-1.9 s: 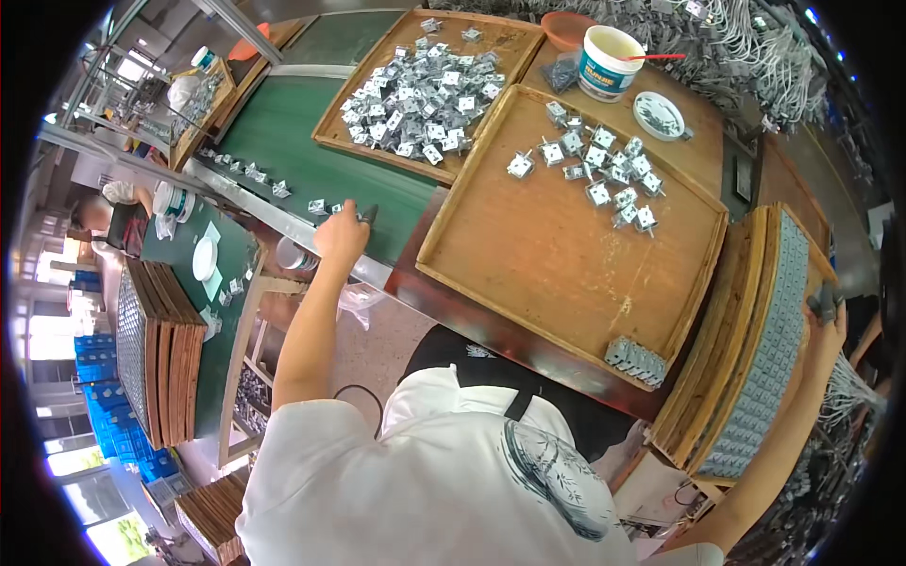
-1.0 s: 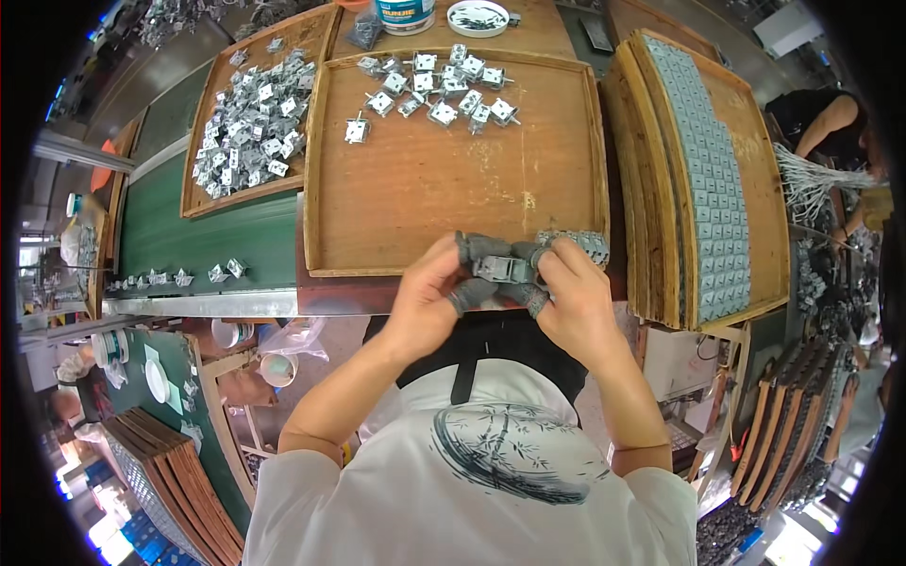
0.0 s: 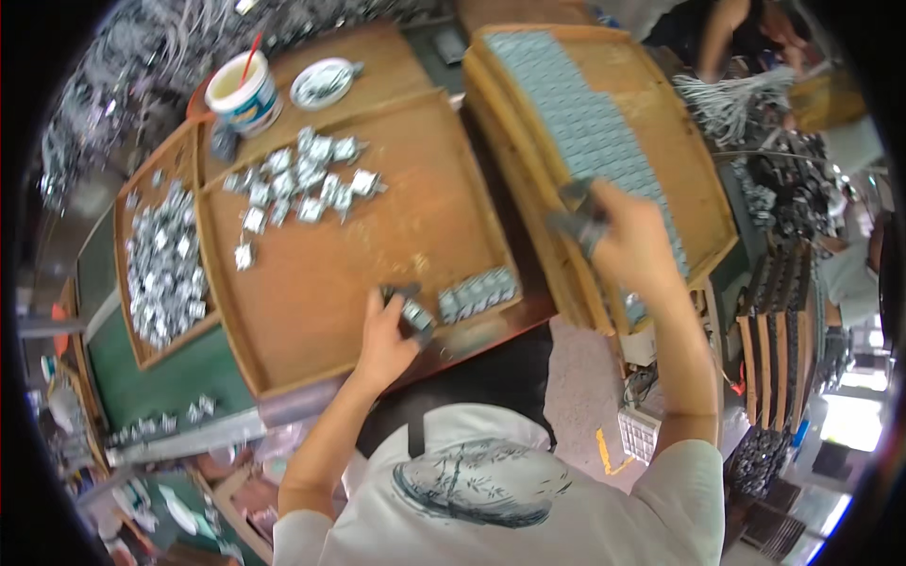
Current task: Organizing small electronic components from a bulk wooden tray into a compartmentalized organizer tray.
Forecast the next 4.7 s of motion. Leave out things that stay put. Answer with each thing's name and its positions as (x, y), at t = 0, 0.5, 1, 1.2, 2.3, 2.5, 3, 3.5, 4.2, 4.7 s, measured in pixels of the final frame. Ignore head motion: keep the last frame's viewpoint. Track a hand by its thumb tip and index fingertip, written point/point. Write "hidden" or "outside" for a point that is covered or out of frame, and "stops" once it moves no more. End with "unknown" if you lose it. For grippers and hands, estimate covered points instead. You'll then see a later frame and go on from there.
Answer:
small metal switch body: (415, 316) (423, 317) (433, 312) stops
small metal switch body: (207, 405) (207, 405) (211, 398) (220, 378) (404, 368) (411, 354) (431, 352) (408, 316) (419, 320) (419, 320)
small metal switch body: (194, 412) (194, 412) (194, 412) (194, 412) (194, 412) (194, 412) (194, 412) (194, 412) (194, 412) (222, 395)
gray square switch cover: hidden (623, 108) (574, 126) (489, 277) (433, 354) (432, 344) (446, 350) hidden hidden hidden
gray square switch cover: hidden hidden hidden hidden hidden hidden hidden (637, 121) (646, 99) (503, 243)
left hand: (419, 331)/(418, 291) (431, 335)/(426, 296) (221, 400)/(207, 396) (227, 381)/(216, 368) (413, 379)/(413, 343) (421, 371)/(412, 325) (452, 378)/(433, 328) (400, 334)/(408, 299) (374, 334)/(379, 305) (224, 389)/(219, 387)
right hand: (567, 219)/(585, 200) (614, 94)/(610, 93) (574, 123)/(568, 101) (476, 275)/(474, 251) (451, 365)/(450, 351) (449, 354)/(448, 342) (435, 376)/(447, 346) (634, 124)/(635, 121) (649, 89)/(645, 83) (502, 244)/(499, 212)

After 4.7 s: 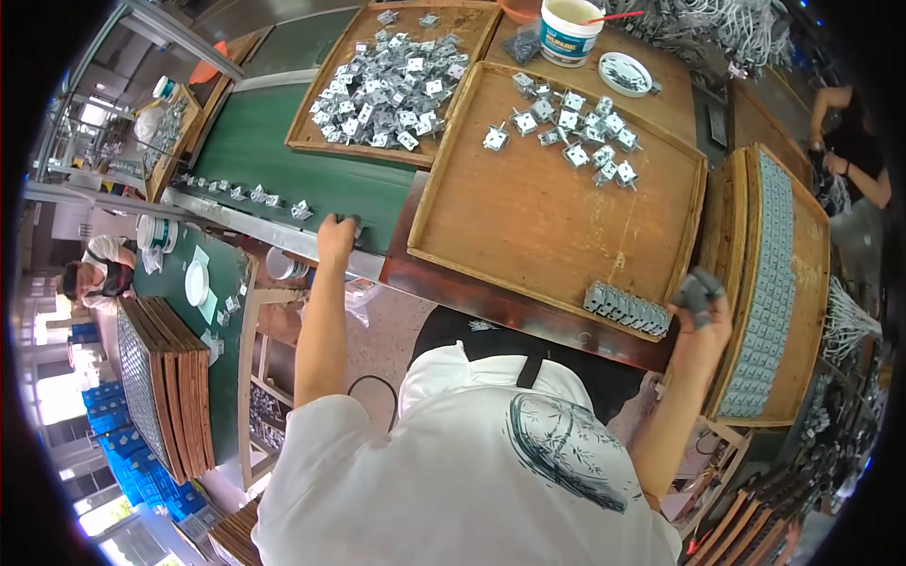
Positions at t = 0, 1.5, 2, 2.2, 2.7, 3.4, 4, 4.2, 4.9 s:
small metal switch body: (348, 224) (633, 300) (595, 261) (560, 266) (582, 289) stops
small metal switch body: (495, 139) (495, 139) (495, 139) (495, 139) (495, 139) (485, 149) (580, 260) (598, 289) (606, 294)
gray square switch cover: (692, 293) (618, 309) hidden hidden hidden hidden hidden hidden hidden
gray square switch cover: hidden hidden hidden hidden (807, 287) (673, 310) (620, 305) (608, 300) (601, 301)
left hand: (351, 221)/(343, 216) (600, 321)/(629, 276) (564, 278)/(584, 246) (525, 271)/(553, 255) (549, 233)/(551, 208) (485, 158)/(474, 146) (567, 276)/(578, 231) (578, 303)/(593, 271) (579, 321)/(603, 276)
right hand: (694, 293)/(703, 271) (610, 318)/(625, 301) (749, 291)/(754, 287) (794, 293)/(796, 291) (805, 277)/(807, 273) (675, 303)/(680, 290) (612, 317)/(628, 295) (610, 317)/(629, 301) (599, 315)/(614, 301)

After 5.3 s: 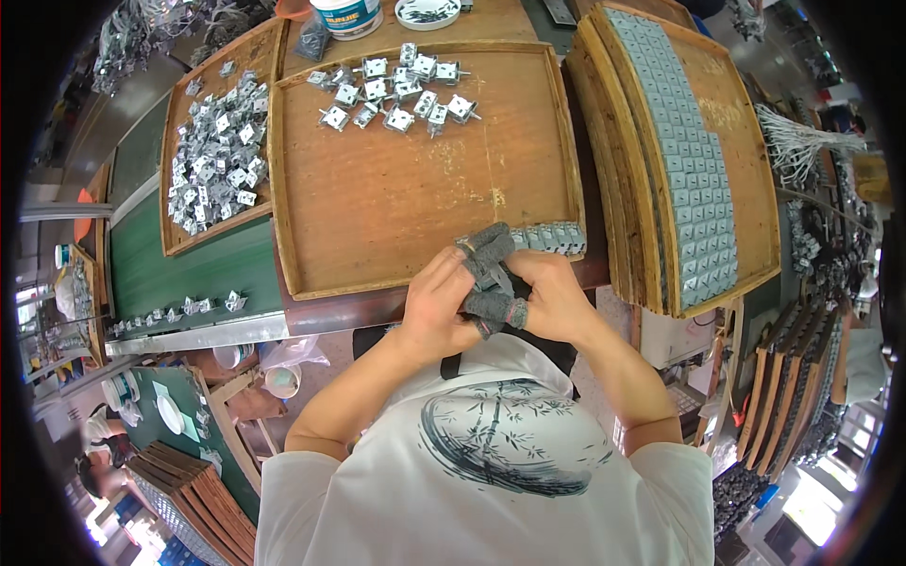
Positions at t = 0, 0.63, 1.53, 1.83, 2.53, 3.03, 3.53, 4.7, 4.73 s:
small metal switch body: (486, 275) (430, 256) (449, 256) stops
small metal switch body: (235, 301) (235, 301) (245, 299) (302, 263) (453, 257) (486, 261) (394, 250) (434, 257) (434, 257)
small metal switch body: hidden hidden (220, 301) (220, 301) (220, 301) (220, 301) (220, 301) (281, 256) (290, 259)
gray square switch cover: hidden hidden (675, 135) (515, 210) (478, 251) (492, 269) hidden hidden hidden
left hand: (492, 307)/(491, 256) (420, 273)/(431, 242) (252, 289)/(251, 285) (317, 262)/(318, 237) (460, 280)/(457, 230) (485, 299)/(480, 237) (393, 262)/(394, 232) (268, 271)/(262, 252) (281, 269)/(275, 247)
right hand: (484, 305)/(502, 275) (716, 134)/(715, 137) (675, 131)/(672, 110) (512, 226)/(513, 193) (492, 265)/(485, 241) (472, 297)/(486, 267) (717, 157)/(719, 152) (529, 216)/(530, 190) (515, 223)/(514, 193)

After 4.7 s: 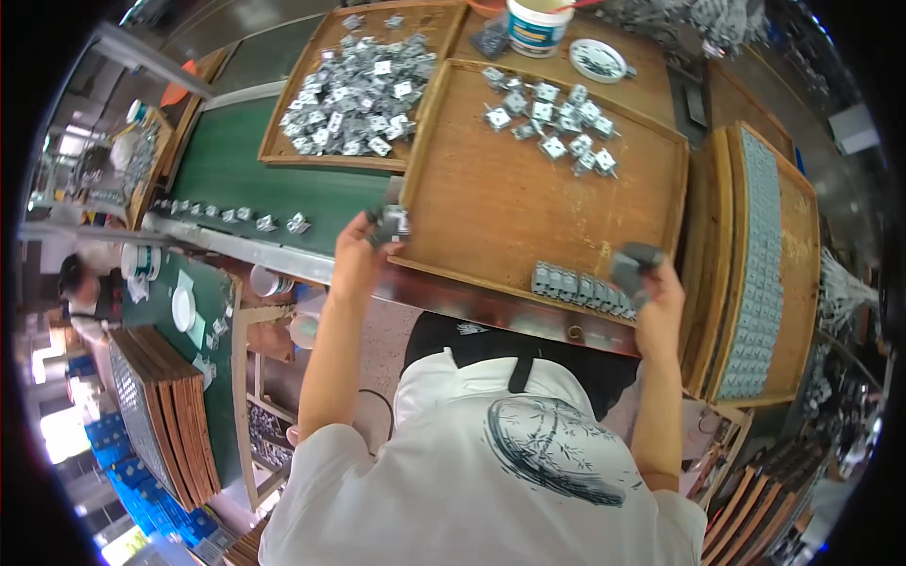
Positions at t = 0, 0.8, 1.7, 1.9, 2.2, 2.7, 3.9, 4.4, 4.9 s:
small metal switch body: (394, 222) (585, 292) (496, 257) (500, 255) (516, 271) (524, 273) stops
small metal switch body: (297, 224) (297, 224) (297, 224) (297, 224) (297, 224) (306, 230) (606, 298) (600, 298) (622, 322)
gray square switch cover: (626, 270) (592, 297) hidden hidden hidden hidden hidden hidden hidden
gray square switch cover: hidden hidden hidden hidden (775, 287) (782, 276) (599, 300) (582, 302) hidden
left hand: (385, 227)/(386, 205) (565, 318)/(588, 276) (494, 271)/(501, 237) (486, 264)/(504, 245) (501, 281)/(522, 258) (312, 224)/(304, 225) (568, 307)/(583, 277) (560, 316)/(580, 266) (573, 335)/(597, 300)
right hand: (623, 275)/(631, 250) (595, 311)/(608, 297) (774, 288)/(776, 277) (780, 289)/(776, 286) (777, 279)/(773, 275) (791, 277)/(791, 261) (602, 318)/(618, 304) (583, 318)/(601, 300) (595, 338)/(610, 321)

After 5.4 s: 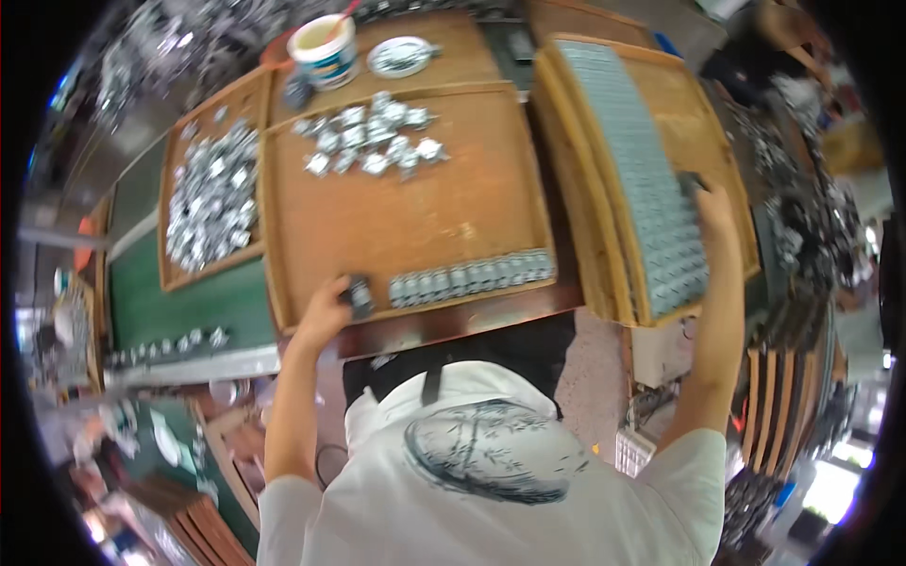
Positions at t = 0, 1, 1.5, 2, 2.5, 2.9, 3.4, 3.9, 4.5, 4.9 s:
small metal switch body: (360, 294) (385, 296) stops
small metal switch body: (218, 337) (244, 329) (384, 302) (433, 303) (437, 301) (465, 314) (322, 307) (367, 301) stops
small metal switch body: (197, 337) (197, 337) (197, 337) (197, 337) (197, 337) (197, 337) (197, 337) (197, 337) (236, 322) (363, 313)
gray square switch cover: hidden (548, 232) (438, 295) (451, 300) (451, 305) (477, 320) hidden hidden hidden hidden
gray square switch cover: hidden hidden hidden hidden hidden hidden hidden (702, 195) (562, 244) (436, 305)
left hand: (349, 313)/(363, 286) (238, 323)/(236, 323) (375, 316)/(370, 280) (436, 320)/(433, 284) (449, 329)/(437, 272) (477, 350)/(464, 301) (316, 315)/(325, 285) (362, 309)/(370, 278) (238, 321)/(234, 310) (369, 325)/(362, 290)
right hand: (687, 181)/(682, 179) (547, 226)/(547, 204) (443, 312)/(447, 282) (469, 310)/(468, 299) (469, 316)/(471, 302) (462, 341)/(477, 316) (691, 189)/(690, 192) (708, 192)/(703, 189) (562, 233)/(562, 215) (439, 315)/(447, 289)

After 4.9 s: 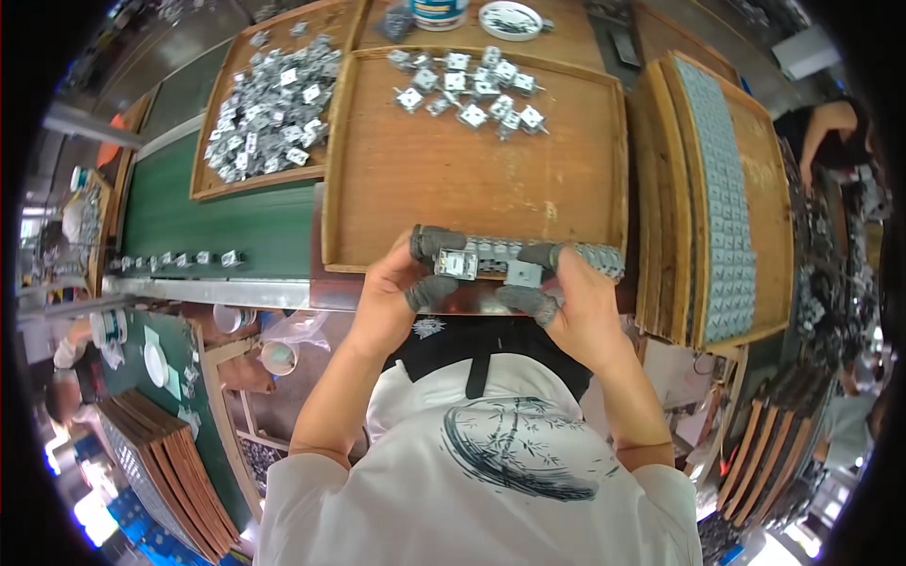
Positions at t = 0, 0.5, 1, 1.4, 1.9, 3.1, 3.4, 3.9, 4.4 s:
small metal switch body: (454, 263) (523, 277) (535, 292) (419, 246) stops
small metal switch body: (231, 258) (231, 258) (231, 258) (231, 258) (231, 258) (460, 275) (506, 282) (504, 289) (387, 240)
gray square switch cover: (524, 275) (533, 280) (534, 301) hidden hidden hidden hidden hidden hidden
gray square switch cover: hidden hidden hidden hidden (755, 255) (509, 284) (525, 285) (519, 296) hidden
left hand: (447, 278)/(447, 238) (514, 307)/(523, 259) (519, 325)/(536, 273) (408, 257)/(413, 213) (407, 266)/(428, 234) (458, 292)/(459, 251) (505, 304)/(514, 262) (513, 318)/(520, 260) (411, 254)/(410, 205)
right hand: (523, 286)/(540, 261) (542, 294)/(552, 281) (518, 323)/(537, 295) (722, 251)/(725, 239) (753, 249)/(748, 243) (503, 298)/(528, 280) (527, 297)/(544, 286) (504, 316)/(524, 290) (692, 257)/(698, 243)

